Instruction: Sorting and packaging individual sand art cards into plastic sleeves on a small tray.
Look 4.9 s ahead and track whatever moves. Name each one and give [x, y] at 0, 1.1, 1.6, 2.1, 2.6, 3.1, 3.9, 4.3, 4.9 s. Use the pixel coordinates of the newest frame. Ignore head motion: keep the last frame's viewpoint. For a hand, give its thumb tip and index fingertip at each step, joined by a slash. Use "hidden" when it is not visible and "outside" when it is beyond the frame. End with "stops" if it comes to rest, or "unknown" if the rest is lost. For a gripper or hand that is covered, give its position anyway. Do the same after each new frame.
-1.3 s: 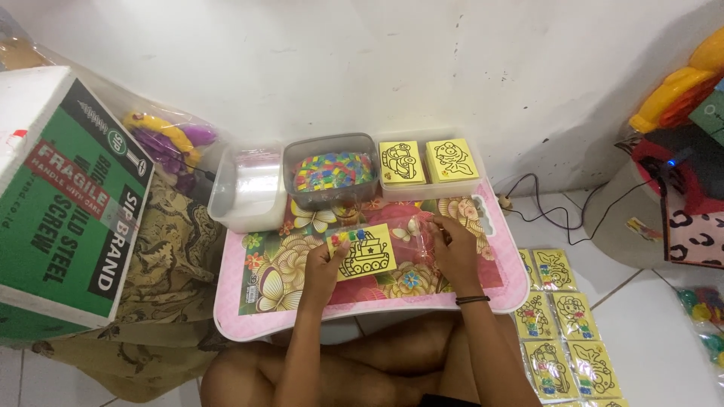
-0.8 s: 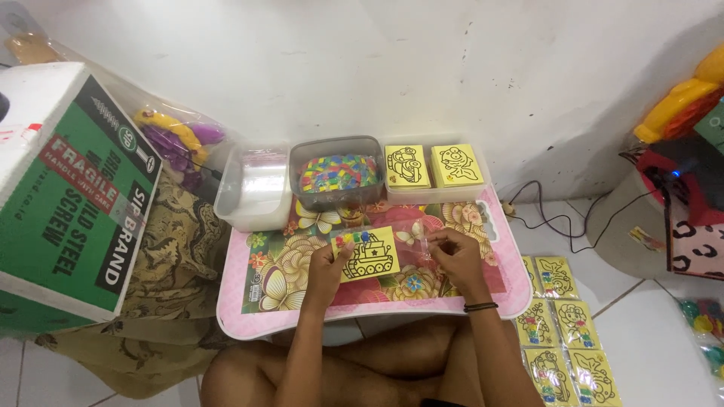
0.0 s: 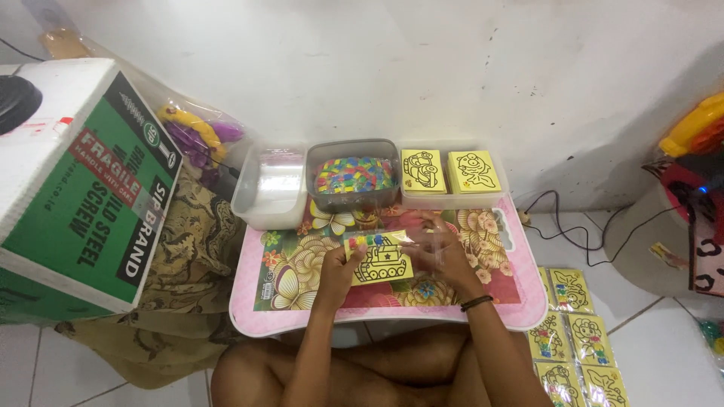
yellow tank sand art card with colored sand packets: [379, 257] [377, 258] [379, 259] [378, 257] [377, 258] [377, 259] [377, 260] [375, 255] [378, 239]
clear plastic sleeve: [423, 250] [414, 252] [413, 253] [409, 252] [405, 254] [405, 256] [400, 257] [393, 253] [387, 233]
left hand: [362, 247]/[363, 264] [368, 250]/[367, 260] [368, 251]/[368, 263] [366, 251]/[367, 259] [365, 251]/[366, 260] [364, 251]/[366, 260] [365, 251]/[366, 265] [361, 247]/[363, 261] [347, 236]/[361, 261]
right hand: [397, 253]/[398, 237] [393, 250]/[393, 240] [399, 245]/[400, 240] [402, 242]/[404, 237] [401, 244]/[401, 241] [397, 248]/[394, 249] [398, 253]/[389, 254] [424, 234]/[401, 234] [403, 242]/[431, 204]

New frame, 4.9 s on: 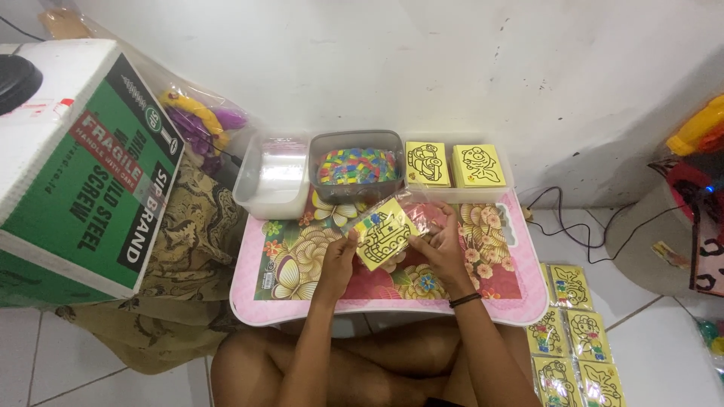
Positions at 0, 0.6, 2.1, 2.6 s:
yellow tank sand art card with colored sand packets: [384, 233] [397, 248] [389, 255] [390, 257]
clear plastic sleeve: [393, 227] [398, 239] [390, 244] [391, 246]
left hand: [352, 229]/[366, 254] [367, 236]/[373, 229] [375, 245]/[372, 231] [376, 249]/[374, 235]
right hand: [408, 237]/[437, 198] [420, 228]/[443, 199] [408, 239]/[423, 206] [407, 244]/[406, 218]

